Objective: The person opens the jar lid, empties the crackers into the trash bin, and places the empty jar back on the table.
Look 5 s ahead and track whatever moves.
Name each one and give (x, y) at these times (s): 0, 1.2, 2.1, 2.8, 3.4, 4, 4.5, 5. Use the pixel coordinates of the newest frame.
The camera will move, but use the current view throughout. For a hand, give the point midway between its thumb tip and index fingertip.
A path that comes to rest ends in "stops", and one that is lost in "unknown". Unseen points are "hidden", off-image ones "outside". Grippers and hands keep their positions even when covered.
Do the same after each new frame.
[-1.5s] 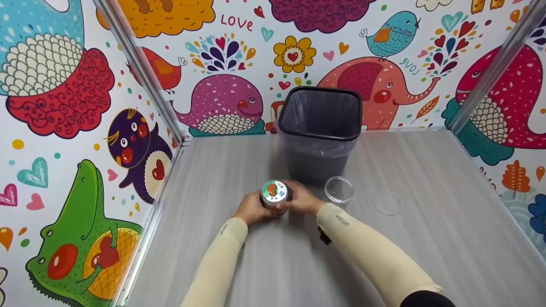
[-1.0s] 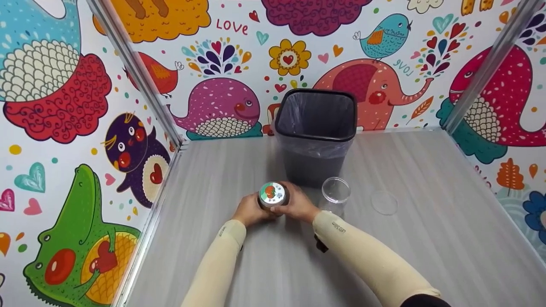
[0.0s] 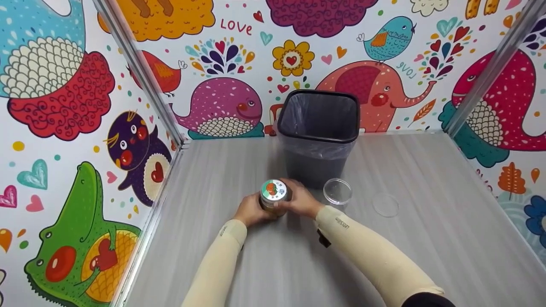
round white lid with colorful label: (274, 189) (292, 211) (306, 230) (307, 235) stops
right hand: (276, 196) (296, 217) (310, 235) (312, 239) (312, 239) (313, 222) (355, 154) (353, 140)

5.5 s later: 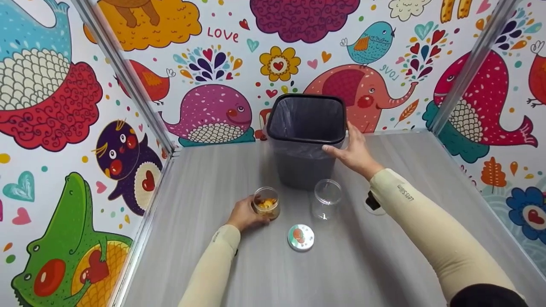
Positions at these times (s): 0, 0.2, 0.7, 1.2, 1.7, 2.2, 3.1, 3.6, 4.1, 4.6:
clear plastic cracker jar: (266, 203) (267, 203) (267, 203) (267, 204) (266, 202) (268, 201) (245, 167) (244, 125) (271, 112) (283, 113)
yellow crackers: (267, 205) (268, 205) (267, 205) (267, 206) (267, 203) (269, 202) (247, 168) (246, 126) (271, 114) (281, 115)
left hand: (264, 213) (265, 213) (264, 213) (265, 213) (266, 212) (267, 210) (246, 175) (243, 132) (263, 117) (273, 114)

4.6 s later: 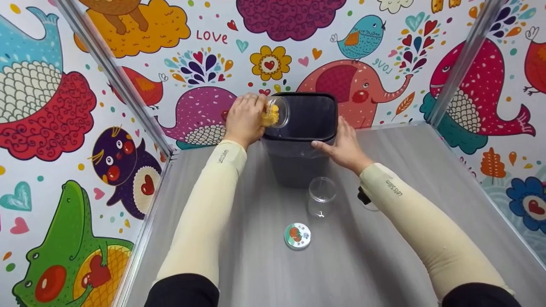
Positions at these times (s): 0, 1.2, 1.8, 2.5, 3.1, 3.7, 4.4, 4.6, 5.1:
clear plastic cracker jar: (273, 113) (282, 111) (280, 111) (283, 111) (284, 112) (285, 114) (285, 113) (286, 111) (269, 105)
yellow crackers: (271, 115) (283, 117) (282, 121) (284, 123) (284, 125) (289, 123) (281, 119) (278, 117) (271, 114)
left hand: (263, 114) (273, 105) (272, 105) (279, 102) (283, 104) (284, 103) (284, 104) (281, 103) (260, 109)

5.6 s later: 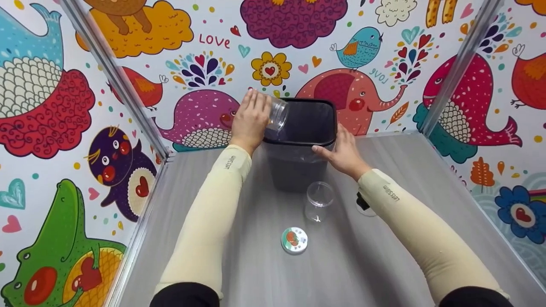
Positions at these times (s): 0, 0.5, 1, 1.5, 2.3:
clear plastic cracker jar: (272, 113) (275, 117) (272, 116) (261, 119) (241, 192)
left hand: (263, 108) (272, 110) (266, 110) (258, 125) (241, 201)

